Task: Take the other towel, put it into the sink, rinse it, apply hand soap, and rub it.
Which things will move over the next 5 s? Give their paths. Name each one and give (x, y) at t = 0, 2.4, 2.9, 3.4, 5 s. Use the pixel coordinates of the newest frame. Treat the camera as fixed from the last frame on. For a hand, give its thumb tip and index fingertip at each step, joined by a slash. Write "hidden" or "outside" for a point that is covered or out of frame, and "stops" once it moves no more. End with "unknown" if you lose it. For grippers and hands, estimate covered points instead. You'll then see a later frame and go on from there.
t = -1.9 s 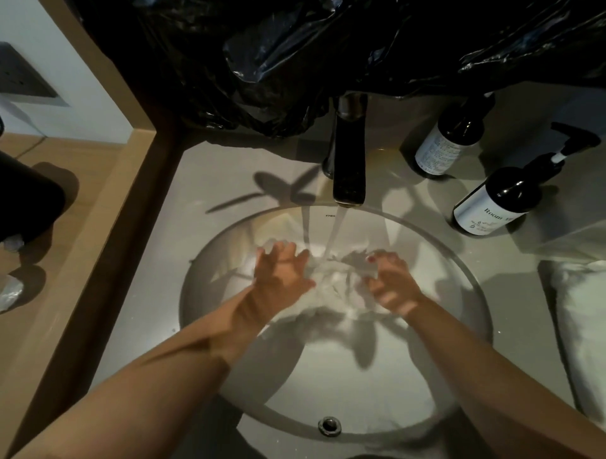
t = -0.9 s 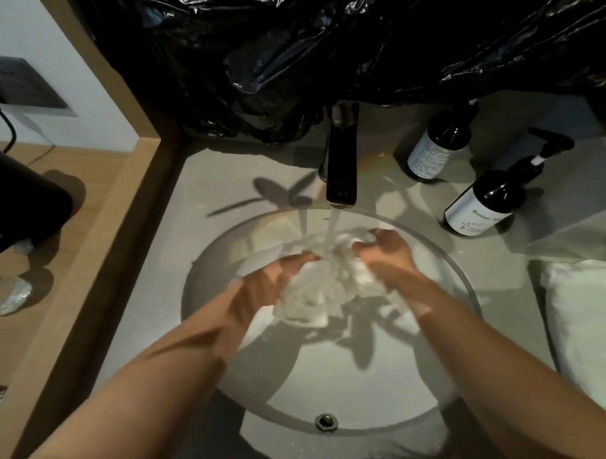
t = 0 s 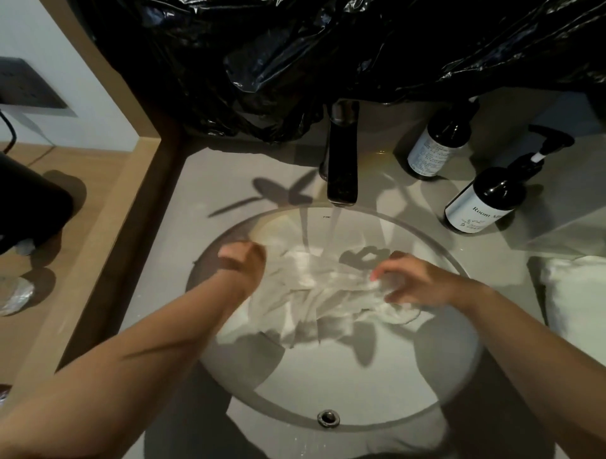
wet white towel: (320, 295) (312, 283) (335, 296) (321, 283) (321, 295)
right hand: (373, 300)/(369, 285) (350, 228)/(333, 237) (378, 261)/(385, 263) (343, 281)/(335, 261) (348, 303)/(357, 289)

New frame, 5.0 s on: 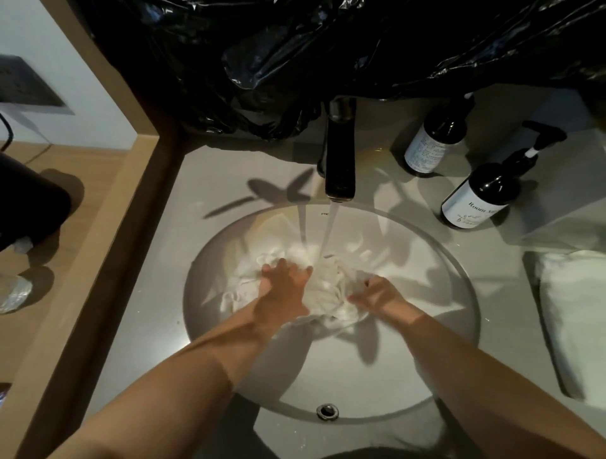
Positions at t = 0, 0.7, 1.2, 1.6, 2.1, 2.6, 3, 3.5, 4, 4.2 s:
wet white towel: (320, 292) (354, 295) (341, 299) (342, 295) (356, 277) (378, 241) (321, 293) (320, 273) (332, 267) (316, 265)
left hand: (311, 307)/(309, 263) (336, 312)/(332, 238) (324, 285)/(313, 280) (305, 267)/(302, 256) (353, 310)/(332, 232) (341, 287)/(333, 249) (236, 253)/(250, 242) (287, 283)/(311, 256) (308, 282)/(306, 234) (304, 316)/(296, 257)
right hand: (346, 299)/(356, 285) (378, 294)/(364, 271) (375, 317)/(358, 311) (388, 336)/(380, 323) (367, 258)/(376, 243) (438, 259)/(384, 203) (374, 286)/(376, 282) (343, 288)/(337, 256) (356, 251)/(356, 257) (327, 254)/(334, 250)

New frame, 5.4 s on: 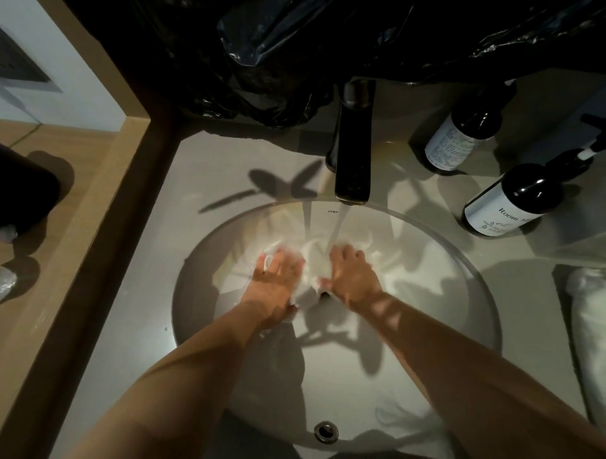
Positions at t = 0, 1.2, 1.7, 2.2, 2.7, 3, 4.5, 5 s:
wet white towel: (314, 270) (318, 273) (321, 278) (325, 278) (329, 287) (324, 287) (300, 266) (310, 265)
left hand: (298, 300)/(299, 254) (309, 300)/(300, 255) (294, 263)/(287, 257) (309, 269)/(306, 259) (290, 296)/(291, 253) (300, 305)/(304, 260) unknown
right hand: (316, 276)/(332, 249) (325, 297)/(335, 257) (336, 262)/(339, 247) (348, 305)/(346, 282) (397, 303)/(368, 286) (337, 279)/(346, 253) (318, 248)/(322, 223) (319, 235)/(327, 230)

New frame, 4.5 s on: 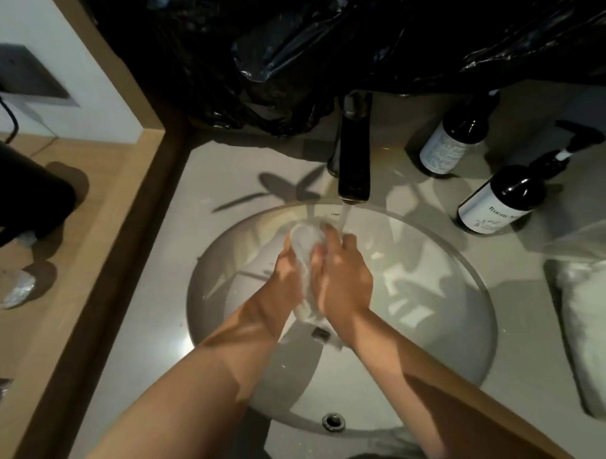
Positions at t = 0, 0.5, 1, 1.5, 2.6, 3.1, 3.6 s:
wet white towel: (305, 265) (315, 264) (323, 264) (338, 281) (354, 287) (352, 315) (374, 309)
right hand: (322, 248)/(326, 225) (323, 236)/(330, 231) (341, 239)/(341, 242) (353, 286)/(352, 269) (364, 283)/(356, 278) (381, 324)/(383, 302) (376, 322)/(372, 318)

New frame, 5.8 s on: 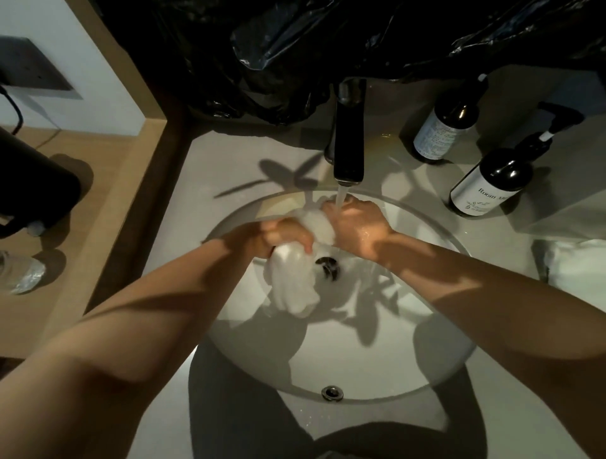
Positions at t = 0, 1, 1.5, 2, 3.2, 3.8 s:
wet white towel: (298, 256) (341, 245) (304, 275) (321, 263) (316, 267) (333, 255)
left hand: (306, 248)/(308, 242) (338, 266)/(333, 227) (329, 266)/(328, 272) (339, 244)/(340, 255) (341, 222)/(353, 235) (324, 199)/(333, 200)
right hand: (337, 227)/(323, 207) (340, 209)/(337, 227) unknown

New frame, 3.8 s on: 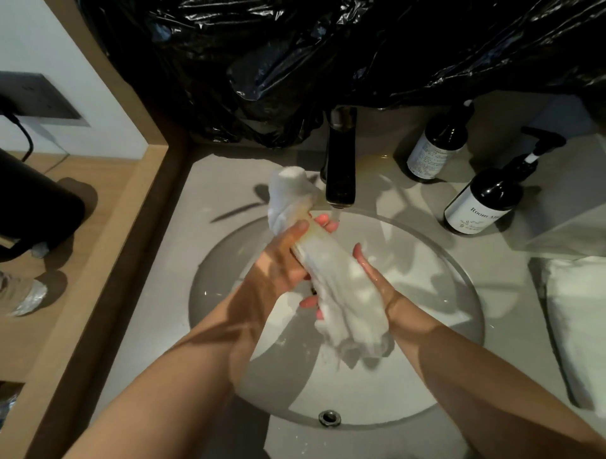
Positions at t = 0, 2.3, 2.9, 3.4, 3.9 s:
wet white towel: (329, 274) (359, 277) (328, 265) (302, 275) (292, 265)
left hand: (319, 221)/(327, 221) (321, 260)/(310, 256) unknown

